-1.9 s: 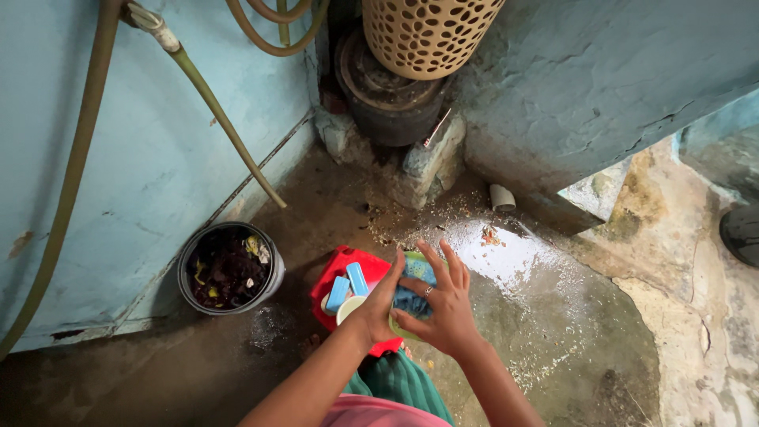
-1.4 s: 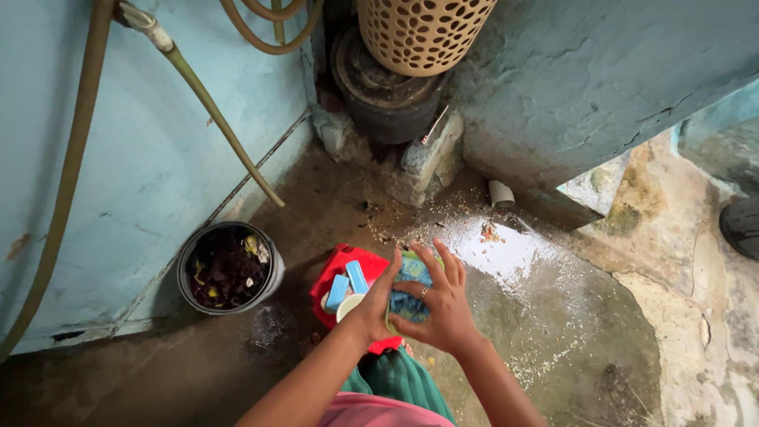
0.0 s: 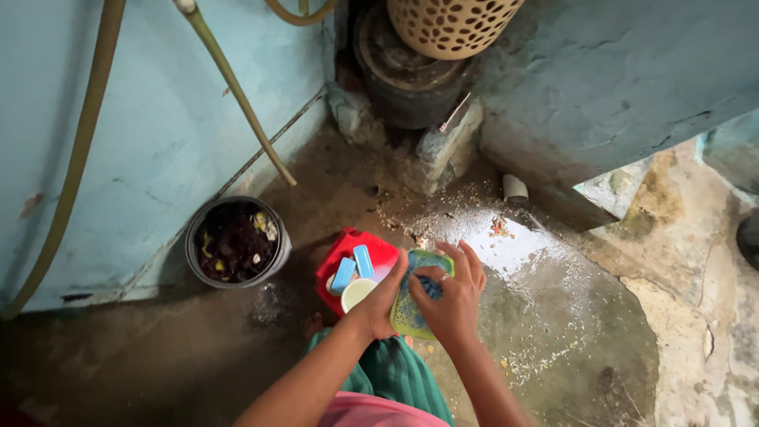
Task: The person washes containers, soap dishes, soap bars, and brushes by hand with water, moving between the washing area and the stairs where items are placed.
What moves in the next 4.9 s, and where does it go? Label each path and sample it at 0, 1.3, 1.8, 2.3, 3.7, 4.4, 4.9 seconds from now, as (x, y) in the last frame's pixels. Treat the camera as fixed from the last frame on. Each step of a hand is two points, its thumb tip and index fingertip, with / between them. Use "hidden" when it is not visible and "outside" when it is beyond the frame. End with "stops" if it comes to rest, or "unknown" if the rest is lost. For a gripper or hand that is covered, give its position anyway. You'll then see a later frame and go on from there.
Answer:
green soap dish: (421, 294) (347, 300) (354, 298) (358, 301) (351, 304) (352, 272) (365, 258)
left hand: (397, 251)/(441, 266) (326, 282)/(344, 287) (338, 282)/(350, 289) (344, 283)/(347, 283) (336, 290)/(343, 285) (326, 267)/(338, 264) (318, 251)/(330, 250)
right hand: (412, 284)/(418, 275) (390, 331)/(390, 327) (375, 321)/(371, 325) (387, 322)/(391, 325) (388, 318)/(376, 317) (331, 292)/(353, 243) (333, 279)/(362, 231)

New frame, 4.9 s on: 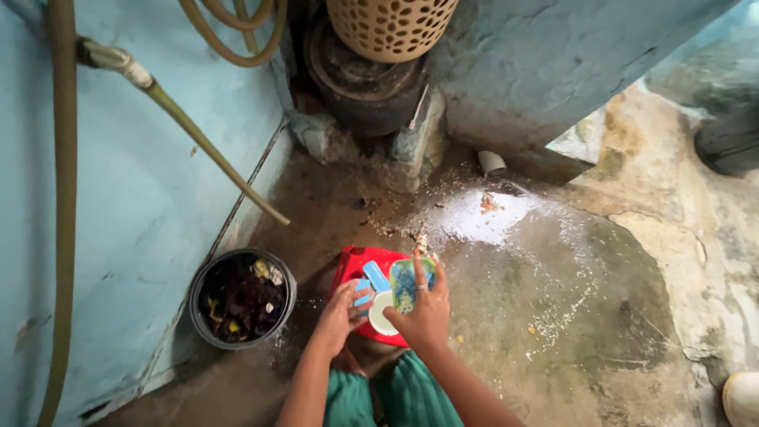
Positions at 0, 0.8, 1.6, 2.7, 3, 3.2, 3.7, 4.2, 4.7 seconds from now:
green soap dish: (412, 286) (381, 266) (493, 290) (698, 385) (745, 367) outside outside outside outside
left hand: (348, 288)/(357, 282) (352, 254)/(384, 257) (465, 283)/(469, 273) (634, 391)/(638, 388) (693, 388)/(701, 388) (732, 339)/(734, 340) (649, 295)/(653, 286) outside outside
right hand: (383, 317)/(401, 259) (369, 296)/(395, 239) (501, 325)/(498, 318) (695, 426)/(687, 412) (724, 407)/(718, 396) (733, 394)/(727, 384) outside outside outside

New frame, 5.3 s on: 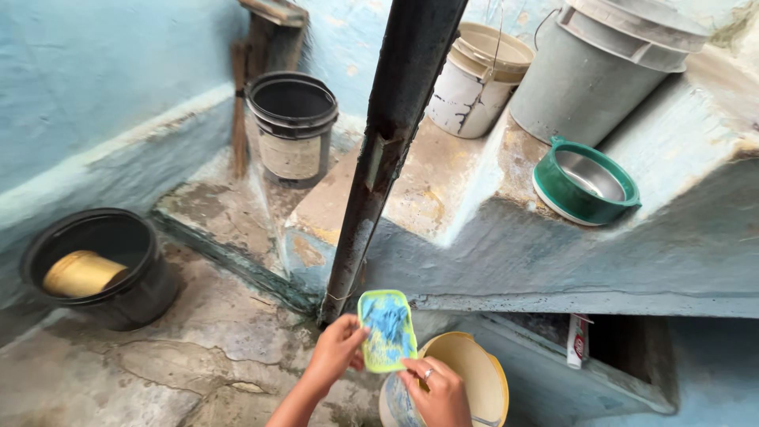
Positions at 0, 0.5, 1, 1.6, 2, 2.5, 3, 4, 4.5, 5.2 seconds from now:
green soap dish: (387, 331) (406, 247) (423, 214) (428, 208) (428, 208) hidden hidden hidden hidden hidden
left hand: (367, 329)/(366, 333) (389, 268)/(390, 265) (391, 279)/(391, 268) (370, 302)/(371, 294) (332, 332)/(333, 322) outside outside unknown
right hand: (402, 375)/(405, 361) (413, 285)/(415, 286) (415, 239)/(417, 241) (416, 242)/(420, 238) (344, 312)/(341, 300) outside outside unknown

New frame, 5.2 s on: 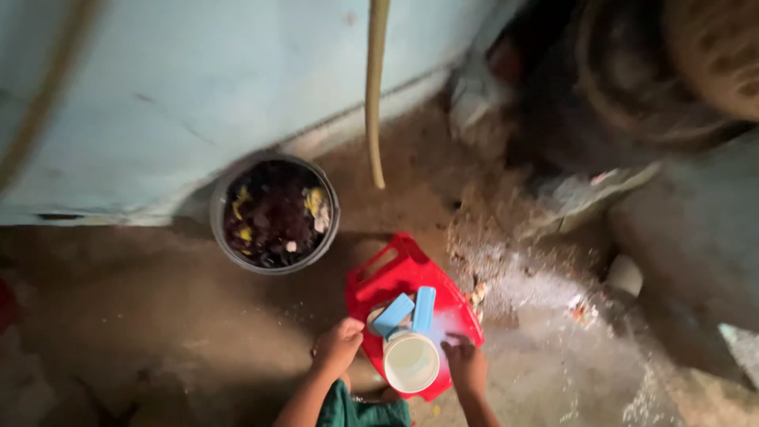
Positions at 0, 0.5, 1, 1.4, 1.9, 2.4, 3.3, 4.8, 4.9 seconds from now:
long blue soap bar: (423, 310) (415, 285) (404, 264) (398, 284) (396, 275) (394, 277) (395, 286) (439, 245) (438, 244)
blue soap bar: (391, 316) (390, 295) (383, 302) (384, 301) (387, 289) (389, 285) (391, 296) (424, 265) (424, 263)
wooden scrub brush: (378, 319) (378, 319) (378, 319) (395, 314) (383, 323) (375, 317) (373, 325) (371, 300) (370, 302)
left hand: (360, 333)/(361, 325) (386, 291)/(383, 278) (383, 289)/(376, 287) (376, 287)/(376, 293) (377, 292)/(380, 295) (383, 283)/(378, 278) (384, 288)/(372, 277) (377, 255)/(387, 261) (376, 257)/(385, 263)
right hand: (443, 345)/(447, 337) (402, 295)/(423, 283) (396, 282)/(414, 263) (381, 301)/(412, 285) (379, 292)/(398, 280) (377, 293)/(384, 284) (383, 296)/(385, 288) (432, 257)/(422, 251) (434, 251)/(425, 249)

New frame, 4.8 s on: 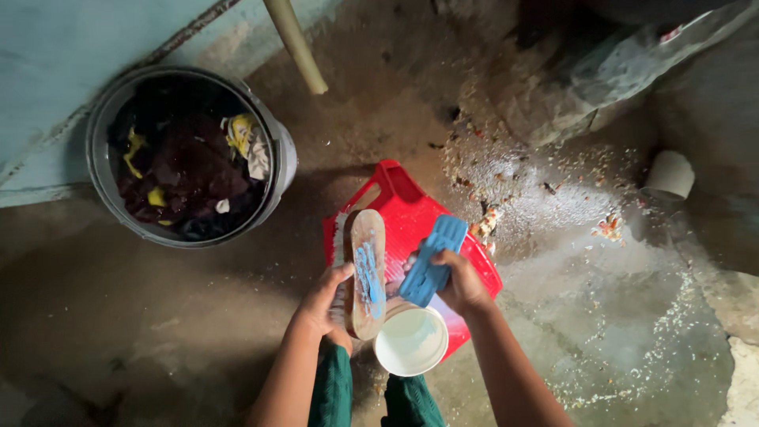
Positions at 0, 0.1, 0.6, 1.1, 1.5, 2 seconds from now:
long blue soap bar: (444, 246) (442, 241) (430, 232) (417, 223) (412, 230) (412, 230)
blue soap bar: (423, 276) (424, 270) (421, 259) (408, 246) (402, 250) (402, 250)
right hand: (434, 258)/(419, 245) (437, 245)/(422, 239) (413, 234)/(413, 241) (408, 236)/(432, 225) (365, 299)/(379, 267) (376, 294)/(380, 278)

